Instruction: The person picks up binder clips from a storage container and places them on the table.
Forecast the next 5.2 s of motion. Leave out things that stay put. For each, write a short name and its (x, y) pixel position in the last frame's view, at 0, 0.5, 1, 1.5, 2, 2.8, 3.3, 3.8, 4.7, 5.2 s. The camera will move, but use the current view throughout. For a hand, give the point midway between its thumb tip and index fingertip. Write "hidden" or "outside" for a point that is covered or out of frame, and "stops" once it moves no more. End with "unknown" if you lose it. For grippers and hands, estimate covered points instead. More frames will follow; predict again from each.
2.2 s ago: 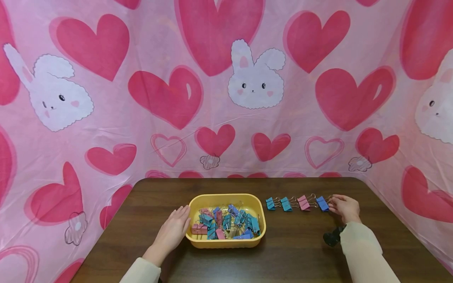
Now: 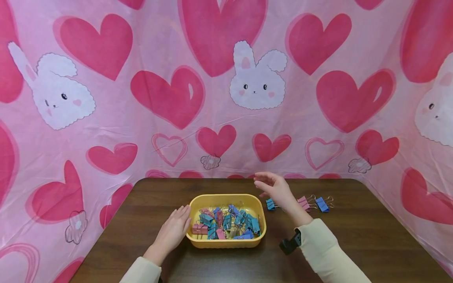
teal binder clip: (240, 216) (240, 216) (240, 216) (239, 219) (239, 219) (240, 208) (248, 199) (269, 184) (313, 176) (331, 184)
right hand: (255, 181) (241, 202) (239, 211) (238, 217) (240, 217) (243, 203) (254, 193) (277, 177) (327, 171) (343, 178)

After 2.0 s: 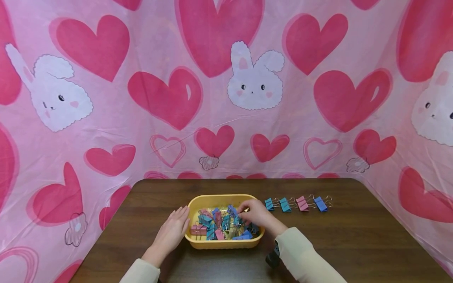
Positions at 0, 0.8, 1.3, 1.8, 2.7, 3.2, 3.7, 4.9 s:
teal binder clip: (238, 219) (239, 208) (247, 199) (267, 184) (311, 176) (329, 183) (337, 195) (337, 205)
right hand: (238, 218) (242, 204) (253, 193) (276, 177) (325, 170) (341, 177) (349, 191) (349, 202)

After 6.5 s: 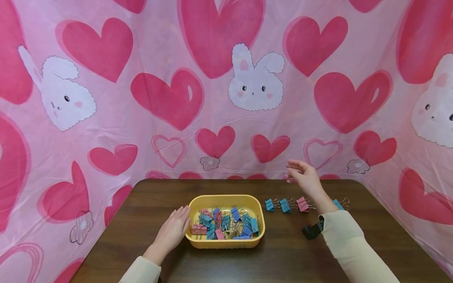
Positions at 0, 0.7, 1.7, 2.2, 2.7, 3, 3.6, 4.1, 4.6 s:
blue binder clip: (236, 214) (236, 214) (236, 214) (238, 214) (237, 208) (240, 199) (254, 194) (268, 199) (272, 213)
right hand: (290, 166) (254, 186) (238, 209) (237, 209) (241, 202) (247, 193) (264, 188) (279, 194) (284, 207)

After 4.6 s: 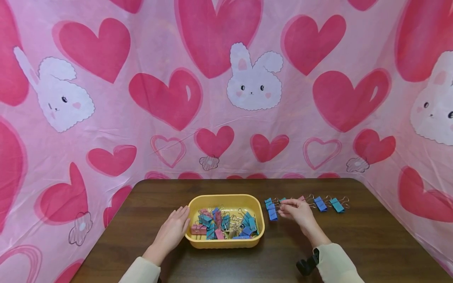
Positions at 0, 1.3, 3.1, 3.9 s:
right hand: (283, 206) (287, 206) (238, 208) (237, 221)

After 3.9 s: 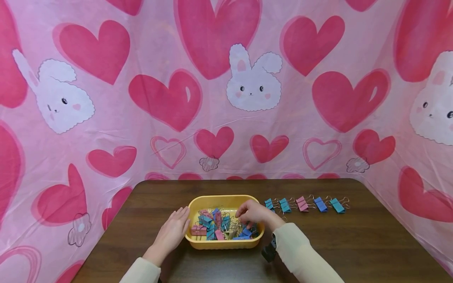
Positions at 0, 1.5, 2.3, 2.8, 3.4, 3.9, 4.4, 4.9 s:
teal binder clip: (248, 224) (253, 205) (270, 198) (285, 205) (293, 217) stops
right hand: (237, 222) (260, 196) (281, 193) (296, 198) (303, 208) (303, 211) (303, 211) (302, 200)

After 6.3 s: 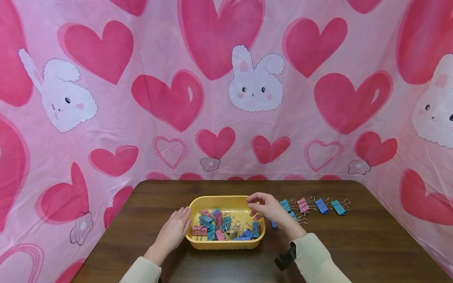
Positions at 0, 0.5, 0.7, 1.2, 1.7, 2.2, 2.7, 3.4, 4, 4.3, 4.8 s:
yellow binder clip: (234, 233) (234, 233) (234, 233) (234, 233) (231, 231) (232, 220) (239, 210) (266, 201) (292, 202) (304, 207) (312, 217)
right hand: (247, 206) (237, 218) (236, 221) (236, 228) (235, 225) (237, 214) (248, 205) (276, 196) (304, 197) (315, 202) (323, 212)

